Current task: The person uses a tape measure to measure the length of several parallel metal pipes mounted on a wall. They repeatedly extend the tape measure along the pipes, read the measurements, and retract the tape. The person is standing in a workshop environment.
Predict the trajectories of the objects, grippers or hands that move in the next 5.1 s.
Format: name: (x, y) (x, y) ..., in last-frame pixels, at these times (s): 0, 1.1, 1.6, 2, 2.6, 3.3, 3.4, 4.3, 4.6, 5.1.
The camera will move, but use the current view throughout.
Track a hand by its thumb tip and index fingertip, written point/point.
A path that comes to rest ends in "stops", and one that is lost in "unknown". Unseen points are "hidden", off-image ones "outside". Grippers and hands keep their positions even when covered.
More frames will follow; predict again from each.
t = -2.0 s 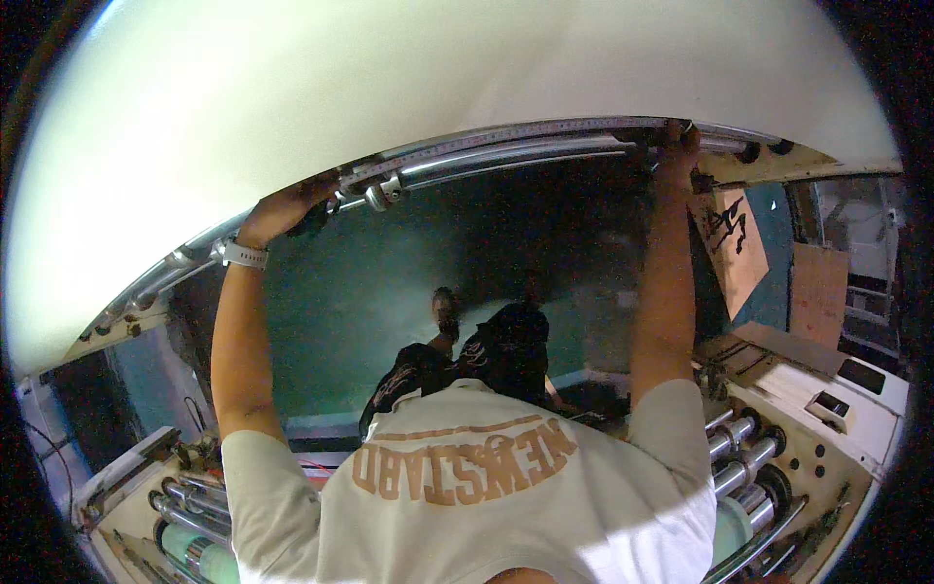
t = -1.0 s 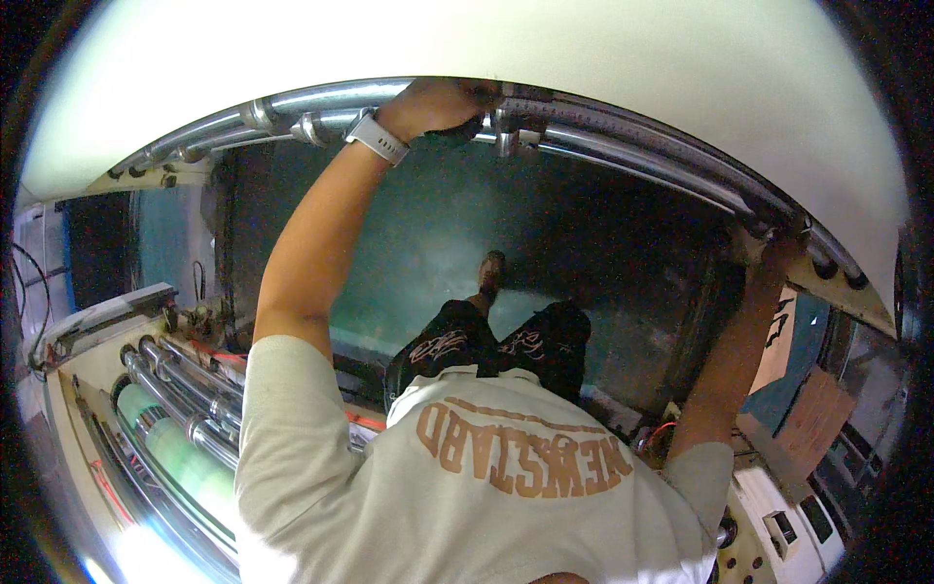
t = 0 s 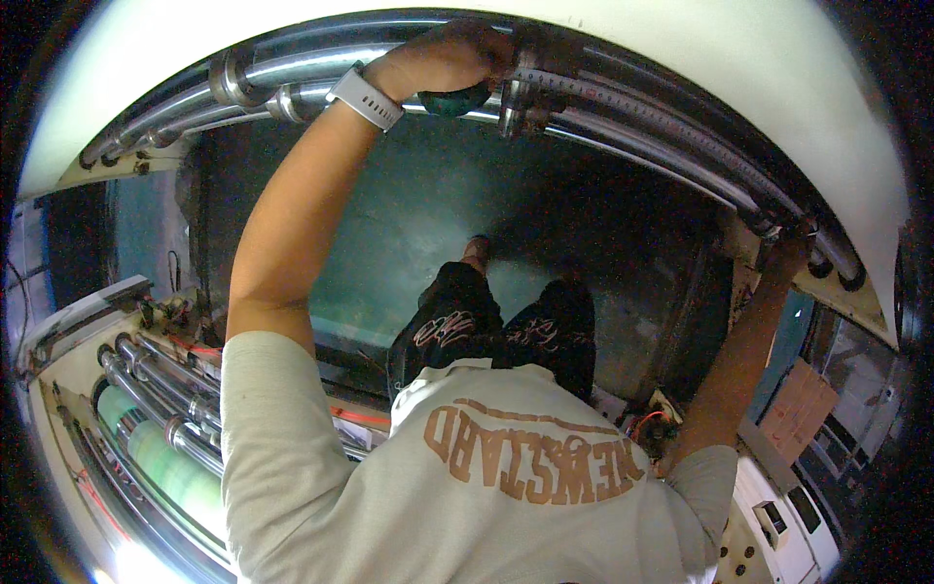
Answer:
green tape measure: (454, 101) (457, 99) (457, 98) (462, 91) (463, 88) (431, 136) (426, 143) (448, 288) (448, 288) (444, 265)
left hand: (504, 69)/(501, 72) (499, 70)/(494, 72) (502, 73)/(501, 74) (491, 52)/(496, 45) (498, 61)/(512, 58) (480, 106)/(470, 110) (473, 124)/(463, 130) (470, 261)/(467, 266) (470, 259)/(466, 265) (463, 240)/(462, 246)
right hand: (806, 209)/(809, 209) (789, 224)/(810, 216) (788, 226)/(807, 212) (796, 227)/(810, 218) (792, 224)/(803, 218) (764, 232)/(772, 227) (759, 237)/(764, 231) (781, 246)/(783, 238) (780, 249)/(784, 242) (785, 241)/(790, 227)

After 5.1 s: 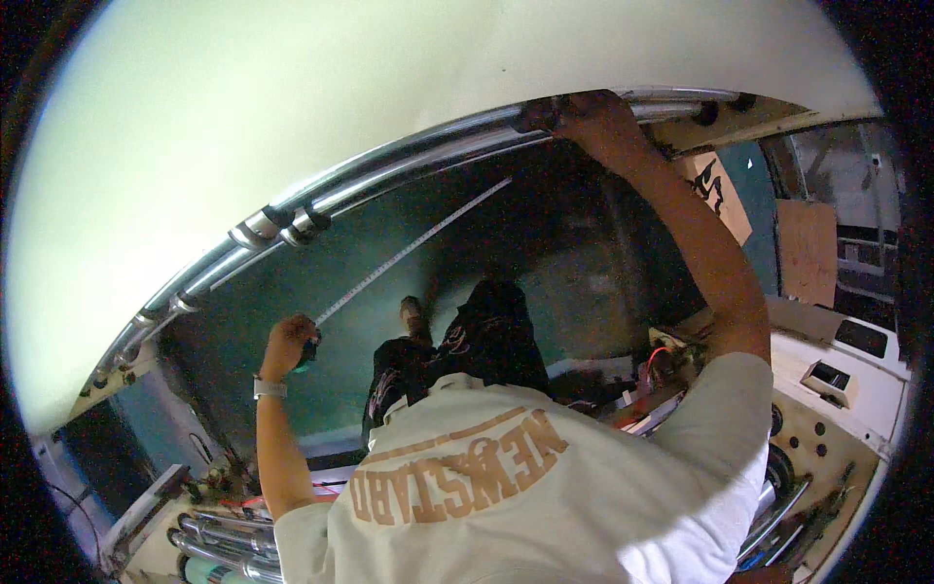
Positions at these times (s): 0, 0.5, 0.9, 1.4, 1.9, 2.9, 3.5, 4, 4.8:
green tape measure: (306, 352) (290, 354) (279, 345) (273, 362) (294, 358) (319, 350) (309, 336) (317, 345) (326, 351)
left hand: (309, 328)/(312, 331) (296, 323)/(299, 330) (291, 321)/(288, 322) (289, 331)/(287, 337) (306, 334)/(302, 339) (328, 331)/(323, 335) (320, 321)/(322, 319) (326, 325)/(325, 329) (339, 330)/(334, 332)
right hand: (566, 130)/(564, 112) (554, 135)/(572, 124) (605, 125)/(609, 121) (521, 144)/(520, 141) (541, 116)/(533, 107) (510, 98)/(509, 85) (531, 137)/(529, 129) (506, 138)/(501, 135) (523, 145)/(522, 140)

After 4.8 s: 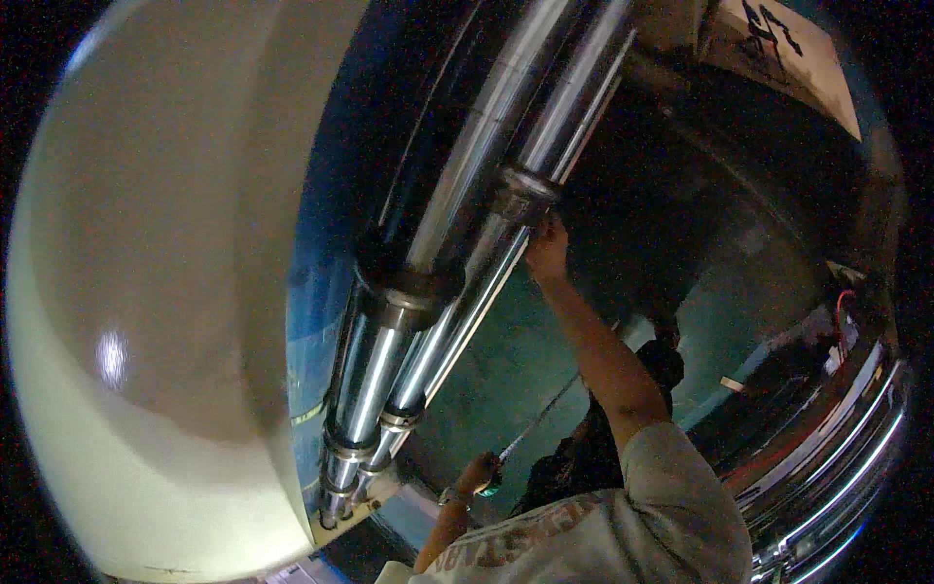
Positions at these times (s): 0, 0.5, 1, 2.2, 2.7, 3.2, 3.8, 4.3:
green tape measure: (490, 483) (477, 495) (449, 527) (429, 423) (426, 425) (413, 446) (412, 450) (424, 428)
left hand: (496, 464)/(495, 465) (482, 480)/(482, 479) (440, 509)/(444, 509) (399, 436)/(399, 428) stops
right hand: (538, 216)/(535, 210) (502, 288)/(498, 296) (524, 233)/(517, 248) (557, 164)/(548, 142) (514, 256)/(502, 223) (516, 238)/(508, 230) (531, 221)/(520, 231) (508, 245)/(514, 220)

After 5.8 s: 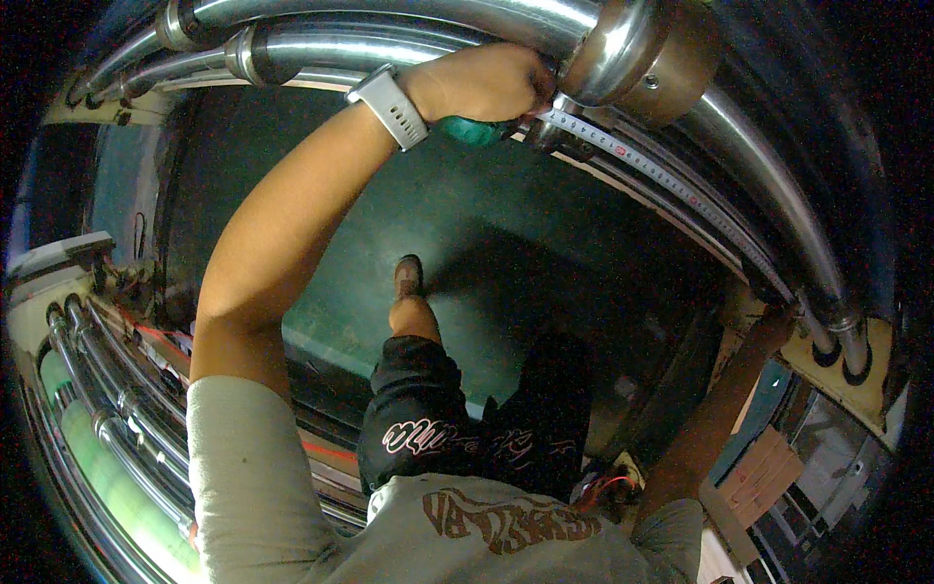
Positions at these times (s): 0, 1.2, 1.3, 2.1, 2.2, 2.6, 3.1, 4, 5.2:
green tape measure: (473, 130) (494, 126) (494, 127) (451, 126) (441, 128) (435, 127) (433, 128) (471, 126) (456, 130)
left hand: (548, 109)/(539, 105) (554, 100)/(552, 102) (555, 100)/(553, 102) (536, 99)/(533, 93) (527, 102)/(533, 94) (522, 103)/(520, 101) (519, 104)/(519, 97) (531, 100)/(542, 101) (521, 104)/(515, 101)
right hand: (779, 297)/(792, 297) (782, 307)/(798, 301) (781, 307)/(797, 301) (768, 310)/(762, 292) (762, 307)/(754, 291) (766, 283)/(755, 273) (764, 297)/(757, 291) (788, 299)/(782, 291) (767, 290)/(753, 275)

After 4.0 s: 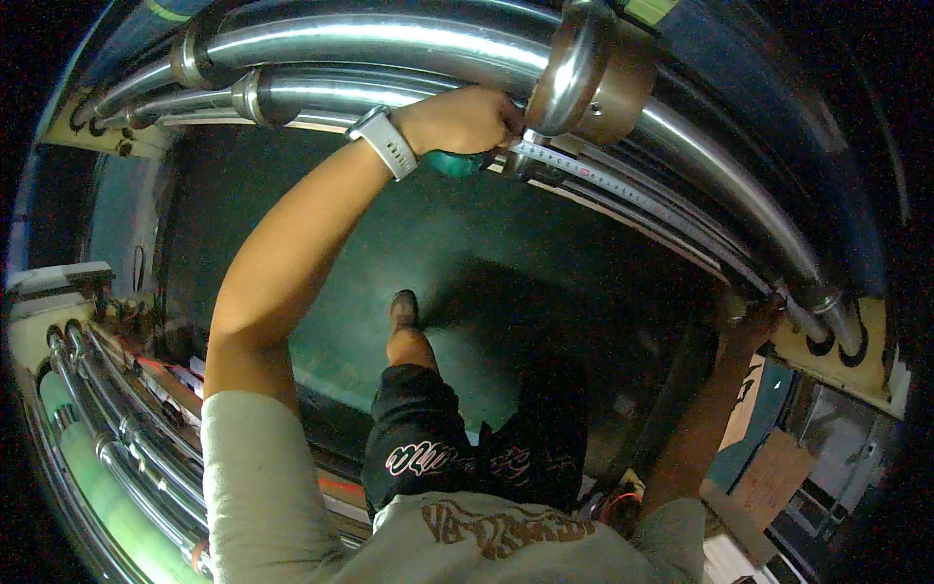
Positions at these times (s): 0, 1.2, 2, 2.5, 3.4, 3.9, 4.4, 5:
left hand: (509, 135)/(519, 135) (500, 139)/(494, 136) (494, 142)/(491, 136) (504, 150)/(503, 143) (508, 145)/(505, 138) (515, 144)/(509, 140) stops
right hand: (771, 298)/(764, 292) (750, 293)/(734, 280) (772, 313)/(769, 306) (774, 300)/(771, 289) (753, 292)/(769, 287) (759, 290)/(766, 289) (778, 298)/(769, 284) (754, 295)/(780, 290)

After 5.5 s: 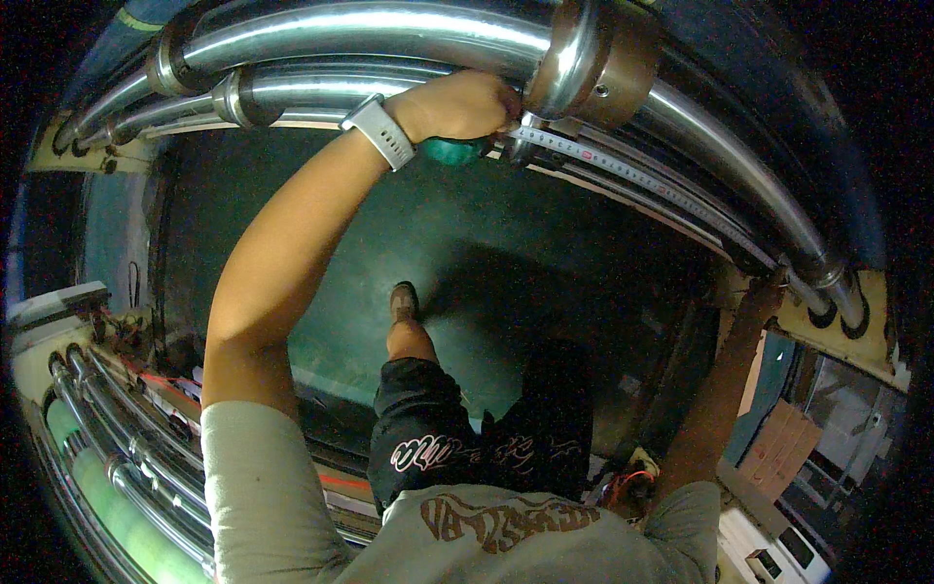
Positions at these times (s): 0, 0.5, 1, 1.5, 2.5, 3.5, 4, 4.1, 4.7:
green tape measure: (455, 150) (421, 149) (422, 149) (415, 150) (457, 151) (457, 149) (408, 152) (415, 148) (402, 152)
left hand: (507, 119)/(510, 122) (495, 117)/(494, 104) (488, 120)/(476, 118) (485, 122)/(477, 117) (514, 116)/(516, 122) (509, 114)/(515, 118) (493, 115)/(483, 108) (486, 120)/(474, 114) (484, 118)/(477, 114)
right hand: (766, 273)/(787, 266) (757, 274)/(741, 262) (763, 265)/(741, 249) (755, 268)/(736, 257) (785, 282)/(780, 267) (767, 272)/(779, 264) (777, 274)/(768, 259) (773, 273)/(761, 257) (750, 257)/(736, 247)

